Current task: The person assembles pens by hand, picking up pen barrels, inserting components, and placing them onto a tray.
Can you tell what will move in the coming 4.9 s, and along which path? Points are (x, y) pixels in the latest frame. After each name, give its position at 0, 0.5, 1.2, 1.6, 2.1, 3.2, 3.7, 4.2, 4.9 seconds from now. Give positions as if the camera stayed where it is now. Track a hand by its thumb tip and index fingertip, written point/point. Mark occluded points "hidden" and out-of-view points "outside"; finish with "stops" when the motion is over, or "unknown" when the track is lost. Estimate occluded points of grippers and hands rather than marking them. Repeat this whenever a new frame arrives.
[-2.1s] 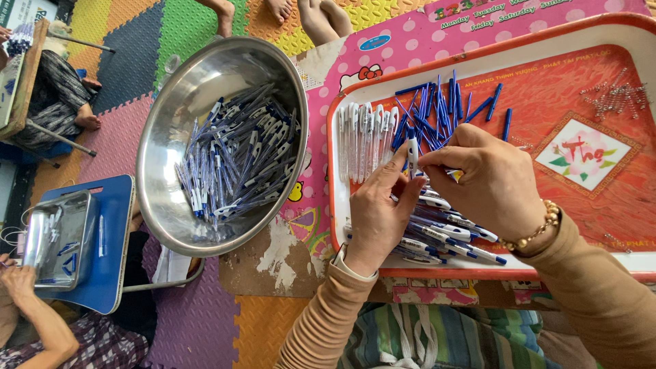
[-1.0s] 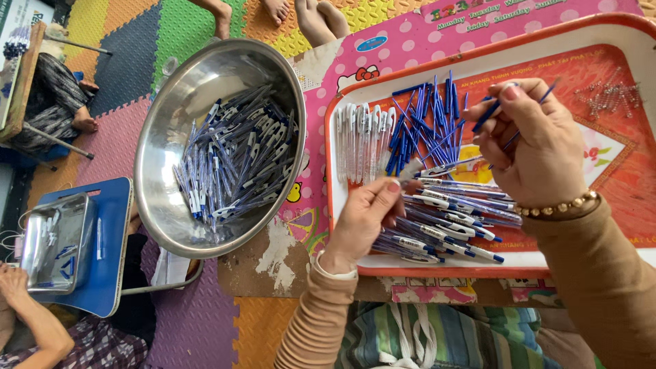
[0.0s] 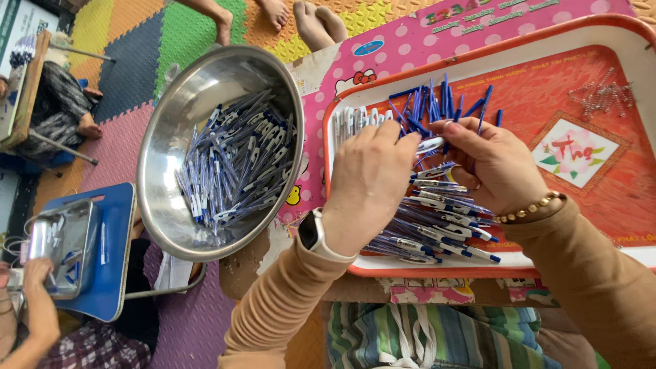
clear pen barrel with white clip: (412, 150) (413, 149) (357, 157) (396, 158) (358, 158) (382, 147) stops
clear pen barrel with white clip: hidden hidden hidden hidden hidden hidden (407, 181) (385, 159) (395, 162)
blue ink refill: (480, 125) (471, 135) (487, 123) (470, 132) hidden hidden hidden hidden hidden
blue plastic pen plunger: hidden hidden (459, 114) (437, 133) hidden hidden hidden hidden hidden
left hand: (405, 151)/(405, 153) (407, 149)/(412, 141) (356, 165)/(349, 155) (393, 149)/(395, 149) (376, 154)/(377, 167) (354, 163)/(343, 134) (413, 198)/(406, 196) (380, 168)/(385, 156) (396, 173)/(397, 160)
right hand: (448, 126)/(440, 131) (440, 132)/(425, 137) (453, 126)/(441, 123) (435, 145)/(424, 139) (402, 148)/(395, 123) (524, 87)/(505, 78) (453, 124)/(439, 117) (414, 166)/(411, 163) (412, 165)/(404, 161)

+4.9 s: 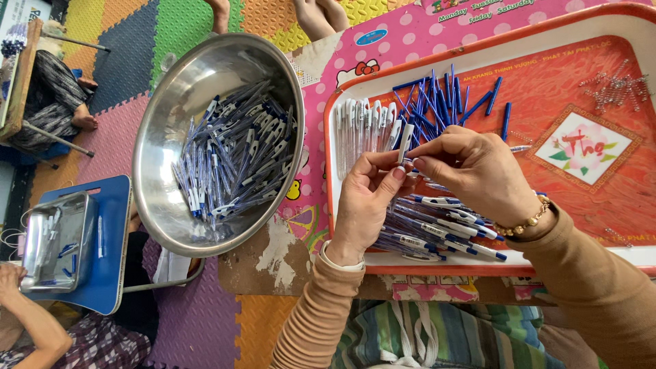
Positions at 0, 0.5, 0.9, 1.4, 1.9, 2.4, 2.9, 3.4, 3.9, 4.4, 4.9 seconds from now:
clear pen barrel with white clip: (401, 159) (403, 162) (408, 160) (408, 161) (396, 161) (396, 166) (403, 163) (401, 171) (412, 188) (412, 148) (386, 155)
blue ink refill: hidden hidden hidden hidden hidden hidden hidden hidden (475, 121) (468, 143) (494, 115)
blue plastic pen plunger: hidden hidden hidden hidden hidden hidden hidden hidden (437, 145) (450, 127) (461, 112)
left hand: (402, 171)/(402, 157) (404, 172)/(402, 160) (409, 172)/(403, 158) (408, 174)/(402, 161) (395, 171)/(398, 154) (396, 174)/(397, 159) (402, 173)/(400, 161) (396, 177)/(404, 169) (404, 192)/(411, 181) (409, 150)/(413, 141) (387, 165)/(393, 144)
right hand: (418, 162)/(409, 158) (421, 160)/(413, 158) (423, 155)/(418, 153) (425, 157)/(418, 156) (416, 165)/(409, 159) (413, 166)/(408, 160) (417, 165)/(412, 159) (413, 143)/(408, 135) (452, 123)/(441, 128) (449, 123)/(438, 129) (456, 122)/(452, 116)

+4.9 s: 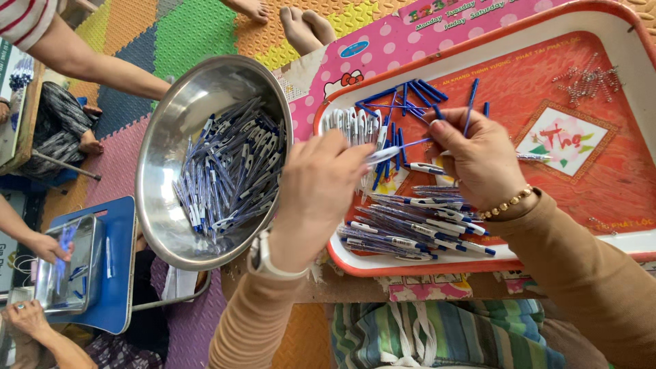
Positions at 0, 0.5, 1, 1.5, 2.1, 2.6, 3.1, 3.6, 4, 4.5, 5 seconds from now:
clear pen barrel with white clip: (369, 160) (373, 153) (371, 125) (363, 122) (355, 181) (392, 137) (372, 158) hidden hidden hidden hidden
clear pen barrel with white clip: (441, 171) (441, 171) (441, 171) (441, 171) (441, 171) (441, 171) (426, 176) (366, 170) (355, 178) (372, 179) (376, 177)
blue plastic pen plunger: (438, 114) (438, 111) (430, 151) hidden hidden hidden hidden hidden hidden hidden hidden
left hand: (369, 169)/(372, 149) (378, 160)/(375, 158) (379, 137)/(385, 137) (374, 140)/(377, 136) (349, 199)/(343, 190) (400, 149)/(393, 134) (342, 159)/(332, 129) (390, 179)/(398, 161) (381, 176)/(382, 165) (396, 184)/(390, 164) (400, 188)/(388, 165)
right hand: (434, 124)/(430, 118) (436, 120)/(428, 114) (408, 166)/(407, 162) (411, 137)/(407, 108) (575, 69)/(584, 76) (592, 59)/(600, 65) (440, 187)/(454, 171) (409, 172)/(420, 178) (404, 158)/(411, 165) (402, 174)/(397, 169) (405, 169)/(404, 168)

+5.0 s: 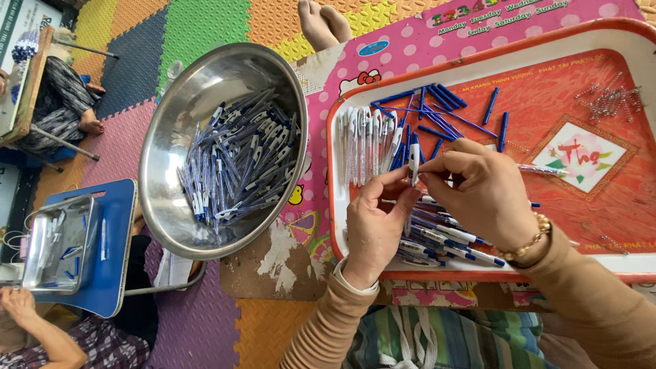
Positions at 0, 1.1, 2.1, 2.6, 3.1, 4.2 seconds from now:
clear pen barrel with white clip: (413, 179) (423, 183) (412, 153) (408, 152) (393, 152) (388, 158)
blue ink refill: hidden (484, 139) (505, 134) (501, 133) (522, 107) hidden
left hand: (418, 192)/(407, 169) (410, 189)/(426, 181) (414, 151)/(413, 148) (416, 159)/(408, 166) (399, 163)/(395, 168) (345, 162)/(334, 128)
right hand: (424, 173)/(422, 173) (458, 137)/(438, 148) (467, 133)/(455, 125) (466, 128)/(458, 120) (487, 103)/(482, 88) (598, 79)/(595, 68)

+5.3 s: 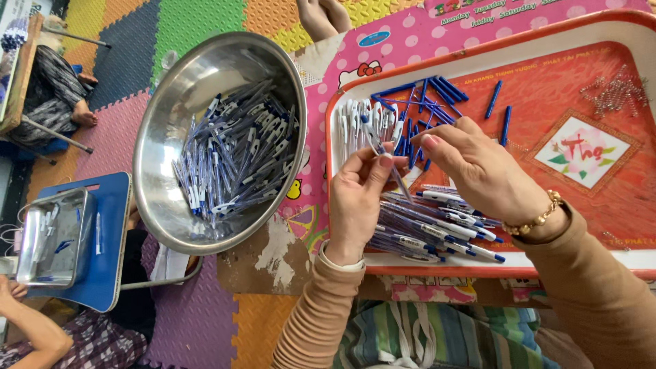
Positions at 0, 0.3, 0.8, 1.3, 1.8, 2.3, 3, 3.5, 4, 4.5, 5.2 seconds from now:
clear pen barrel with white clip: (387, 164) (400, 168) (405, 168) (401, 157) (421, 173) (419, 181) (419, 136) (357, 163) (364, 157) (382, 162) (388, 157)
blue ink refill: hidden hidden hidden hidden (478, 122) (508, 131) (472, 153) (512, 112) (489, 108) hidden hidden
left hand: (387, 158)/(393, 146) (405, 172)/(396, 149) (413, 177)/(403, 157) (405, 167)/(403, 148) (411, 183)/(430, 178) (409, 189)/(432, 179) (419, 135)/(415, 128) (363, 173)/(358, 162) (377, 166)/(377, 171) (394, 170)/(404, 171) (350, 166)/(341, 141)
right hand: (429, 141)/(421, 159) (415, 163)/(414, 162) (419, 163)/(412, 162) (420, 153)/(413, 152) (452, 119)/(427, 120) (487, 112)/(472, 100) (461, 115)/(440, 115) (482, 103)/(476, 96) (462, 112)/(459, 98) (411, 163)/(414, 161) (617, 84)/(618, 84)

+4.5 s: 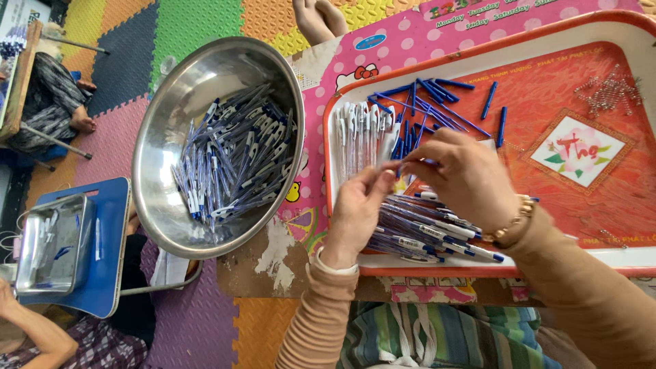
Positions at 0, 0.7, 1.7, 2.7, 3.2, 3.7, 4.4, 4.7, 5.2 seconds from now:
clear pen barrel with white clip: hidden (475, 196) (406, 159) (412, 165) (414, 163) (406, 155) (419, 178) (410, 154) (422, 142)
left hand: (391, 172)/(400, 173) (347, 168)/(338, 144) (380, 162)/(378, 149) (415, 175)/(424, 155) (416, 179)/(414, 149) (403, 170)/(417, 149) (410, 189)/(426, 186) (402, 170)/(406, 149) (418, 142)/(416, 136)
right hand: (407, 164)/(410, 162) (610, 84)/(610, 84) (447, 169)/(422, 157) (430, 156)/(422, 152) (433, 159)/(424, 158) (438, 146)/(431, 130) (456, 127)/(439, 135) (492, 105)/(483, 117) (464, 125)/(455, 122)

